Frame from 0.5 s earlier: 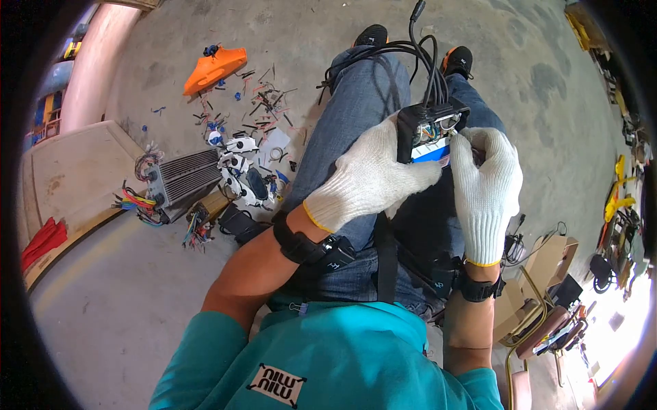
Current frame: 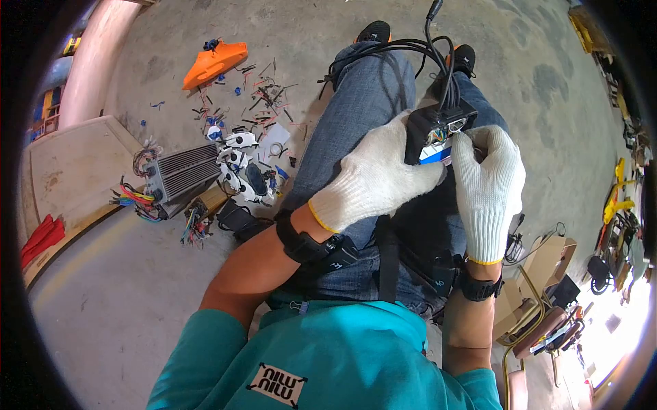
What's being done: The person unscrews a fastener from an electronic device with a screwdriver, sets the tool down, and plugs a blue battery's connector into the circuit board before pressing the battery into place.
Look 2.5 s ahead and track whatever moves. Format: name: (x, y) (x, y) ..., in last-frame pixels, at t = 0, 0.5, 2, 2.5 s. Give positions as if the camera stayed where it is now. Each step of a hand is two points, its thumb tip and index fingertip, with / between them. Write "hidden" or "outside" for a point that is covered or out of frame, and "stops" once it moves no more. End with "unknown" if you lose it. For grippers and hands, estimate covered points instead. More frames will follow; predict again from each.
black electronic device with blue battery and cables: (437, 133) (438, 133) (415, 121) (414, 118)
left hand: (435, 166)/(441, 127) (442, 166)/(438, 132) (419, 143)/(412, 107) (413, 132)/(403, 98)
right hand: (463, 139)/(471, 144) (458, 136)/(465, 141) (488, 167)/(471, 152) (543, 217)/(533, 211)

